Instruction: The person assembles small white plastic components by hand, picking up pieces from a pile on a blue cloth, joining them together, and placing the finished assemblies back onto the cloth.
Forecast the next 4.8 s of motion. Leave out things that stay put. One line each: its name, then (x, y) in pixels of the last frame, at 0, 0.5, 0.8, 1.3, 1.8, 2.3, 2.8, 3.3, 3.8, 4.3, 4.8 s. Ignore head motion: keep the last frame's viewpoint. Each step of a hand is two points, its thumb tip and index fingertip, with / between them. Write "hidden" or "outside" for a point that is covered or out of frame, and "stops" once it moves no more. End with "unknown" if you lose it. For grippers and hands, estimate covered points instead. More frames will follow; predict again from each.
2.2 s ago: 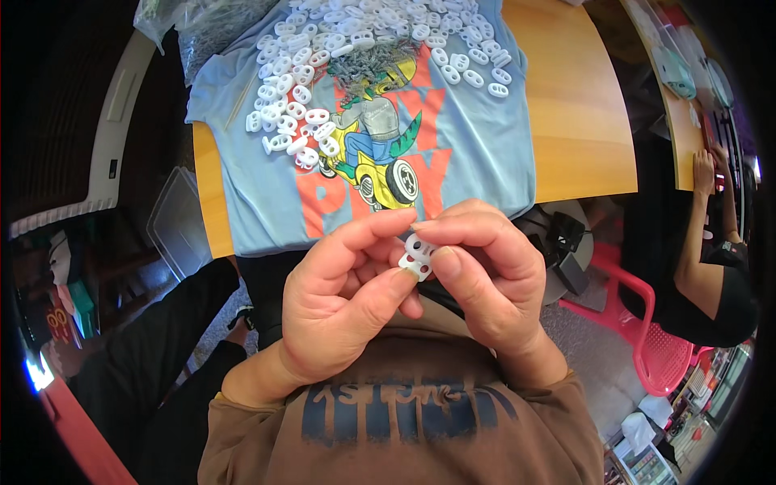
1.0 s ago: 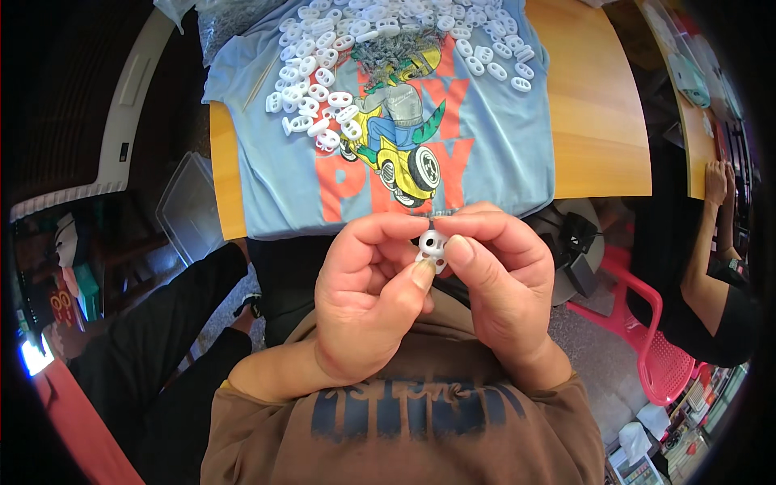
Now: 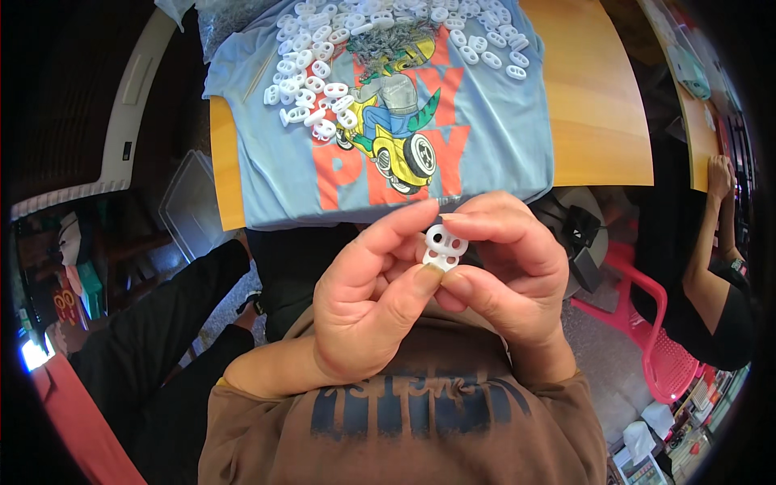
white two-hole cord lock assembly: (444, 246) (456, 260) (453, 262) (452, 275) (440, 293) (443, 257) outside hidden hidden hidden hidden
white oval cord lock piece: (478, 42) (478, 42) (478, 42) (478, 42) (478, 42) (478, 42) (478, 42) (478, 42) (478, 42) (474, 59) (464, 65)
left hand: (426, 267)/(418, 188) (437, 282)/(448, 215) (437, 291)/(442, 227) (434, 301)/(443, 248) (430, 309)/(437, 269) (429, 264)/(437, 226) outside outside (462, 41)/(475, 34) (465, 61)/(469, 46) (458, 71)/(459, 60)
right hand: (451, 267)/(455, 214) (453, 291)/(458, 227) (448, 291)/(453, 231) (454, 291)/(455, 251) (447, 306)/(452, 274) (437, 285)/(449, 230) (512, 175)/(519, 156) (492, 181)/(503, 169) (487, 195)/(499, 179) (483, 199)/(496, 179) (493, 188)/(508, 166)

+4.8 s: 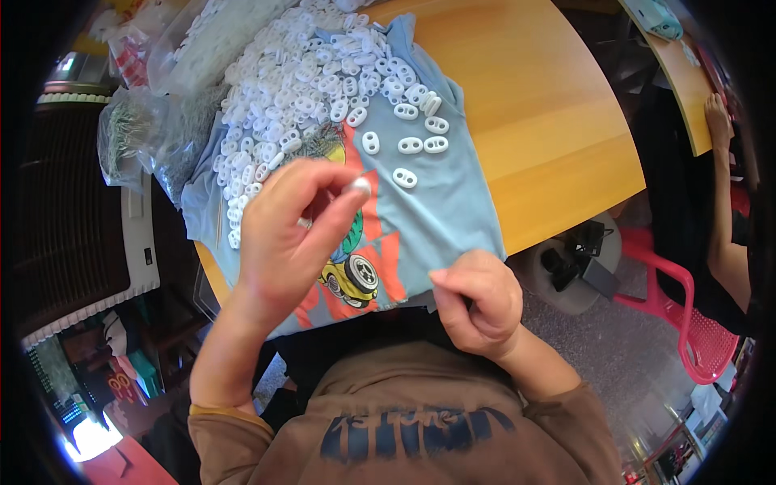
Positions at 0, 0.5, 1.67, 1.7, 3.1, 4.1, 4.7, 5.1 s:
white oval cord lock piece: (360, 187) (363, 325) (374, 376) (373, 378) (372, 401) (339, 388) (251, 331) hidden
left hand: (358, 193)/(356, 178) (357, 332)/(360, 308) (367, 375)/(371, 379) (365, 376)/(367, 381) (345, 385)/(345, 393) (324, 378)/(339, 373) (247, 331)/(250, 329) (175, 317)/(179, 311)
right hand: (435, 285)/(434, 273) (374, 328)/(368, 308) (383, 386)/(367, 361) (381, 389)/(365, 363) (381, 402)/(362, 385) (349, 395)/(322, 366) (373, 359)/(353, 328) (396, 310)/(378, 284)

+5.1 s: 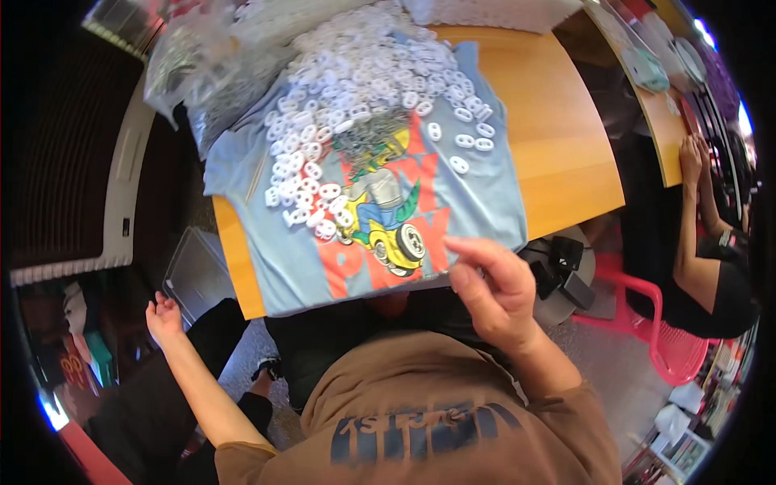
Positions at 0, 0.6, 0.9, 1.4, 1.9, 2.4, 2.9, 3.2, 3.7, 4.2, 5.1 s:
white plastic cord lock plunger: hidden hidden hidden hidden hidden hidden hidden (398, 143) (368, 252) (388, 295) (383, 312)
left hand: (148, 296)/(152, 290) (404, 107)/(420, 89) (456, 138)/(477, 121) (423, 109)/(435, 89) (451, 82)/(458, 76) (463, 99)/(473, 92) (454, 103)/(466, 96) (392, 138)/(392, 124) (352, 251)/(358, 232) (368, 301)/(377, 283) (363, 299)/(384, 294)
right hand: (452, 270)/(446, 240) (502, 185)/(504, 164) (505, 191)/(507, 168) (509, 186)/(513, 173) (508, 186)/(515, 174) (508, 188)/(515, 176) (509, 186)/(515, 176) (509, 184)/(513, 172) (417, 258)/(409, 232) (405, 294)/(406, 287) (404, 323)/(395, 309)

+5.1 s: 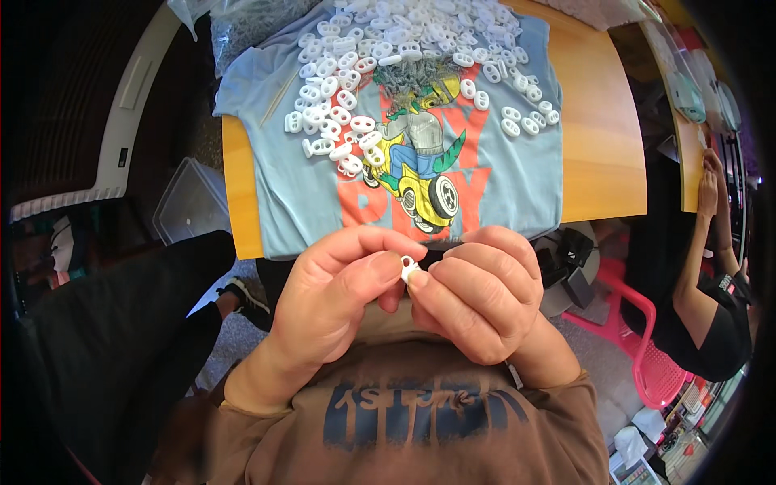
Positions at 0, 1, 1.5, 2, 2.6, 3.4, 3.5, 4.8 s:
white plastic cord lock plunger: (410, 269) (367, 242) (364, 238) (366, 239) (381, 224) (401, 225) (400, 226) (406, 224)
left hand: (391, 249)/(411, 248) (353, 239)/(370, 219) (352, 233)/(368, 217) (355, 234)/(370, 219) (364, 217)/(368, 196) (387, 229)/(391, 203) (389, 230)/(393, 203) (393, 230)/(393, 206)
right hand: (428, 285)/(426, 267) (447, 102)/(453, 100) (450, 100)/(459, 93) (459, 97)/(464, 88) (430, 215)/(434, 190) (426, 230)/(430, 215) stops

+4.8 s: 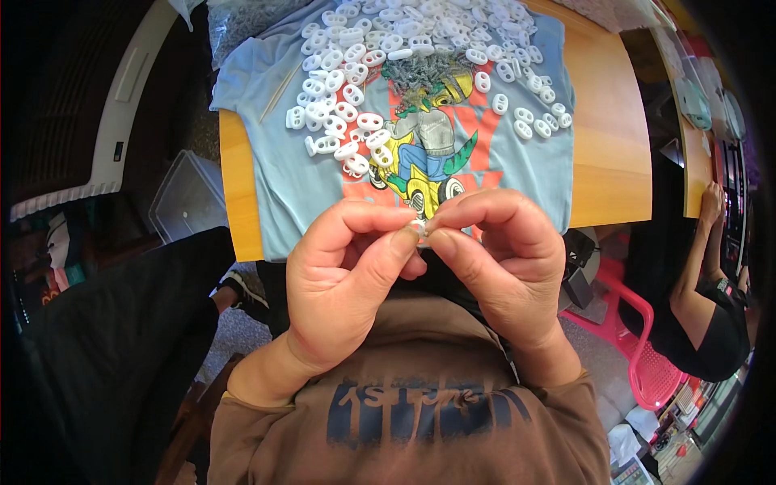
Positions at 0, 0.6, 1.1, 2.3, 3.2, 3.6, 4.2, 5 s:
white plastic cord lock plunger: (420, 232) (416, 235) (389, 214) (420, 270) (422, 273) (426, 270) (430, 273) (438, 278)
small metal spring: (428, 232) (421, 240) (405, 215) (436, 274) (439, 268) (438, 264) (442, 267) hidden
white oval cord lock shell: (500, 104) (500, 104) (500, 104) (443, 263) (454, 253) (455, 254) (458, 257) (450, 261)
left hand: (406, 237)/(406, 212) (405, 244)/(404, 222) (379, 214)/(379, 194) (402, 270)/(410, 245) (411, 269)/(410, 244) (407, 266)/(406, 242) (412, 268)/(411, 248) (426, 284)/(419, 262)
right hand: (436, 242)/(447, 222) (427, 243)/(428, 236) (507, 113)/(522, 107) (468, 269)/(463, 242) (486, 256)/(466, 230) (483, 271)/(471, 237) (474, 275)/(476, 240) (455, 280)/(468, 249)

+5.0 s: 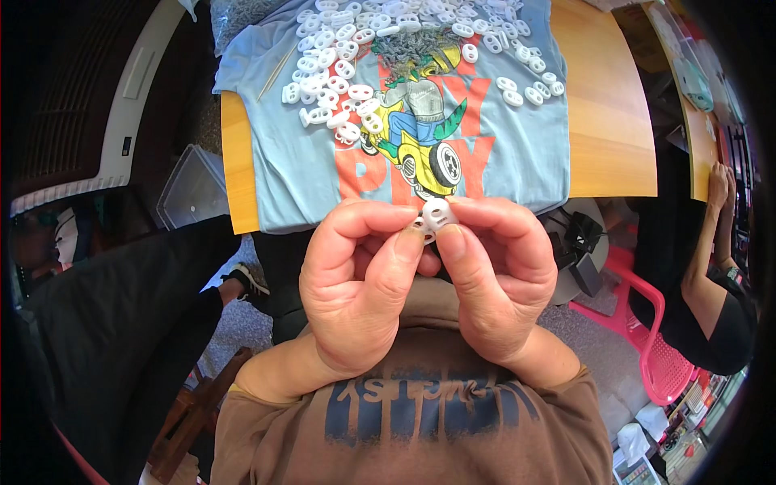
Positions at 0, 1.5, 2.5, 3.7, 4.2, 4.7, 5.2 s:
white plastic cord lock plunger: (423, 228) (432, 241) (414, 203) (415, 235) (416, 232) (429, 234) (432, 243)
small metal spring: hidden (440, 224) (431, 208) (430, 230) (428, 229) hidden hidden
white oval cord lock shell: (438, 215) (451, 204) (453, 185) (444, 205) (437, 214) (441, 213) (437, 227)
left hand: (411, 235)/(402, 211) (424, 252)/(417, 218) (400, 209)/(404, 195) (413, 238)/(405, 211) (414, 235)/(407, 212) (421, 247)/(412, 207) (429, 257)/(421, 192)
right hand: (442, 234)/(454, 199) (472, 219)/(472, 186) (479, 185)/(464, 170) (471, 213)/(454, 179) (447, 232)/(452, 197) (452, 228)/(454, 197) (449, 237)/(451, 205)

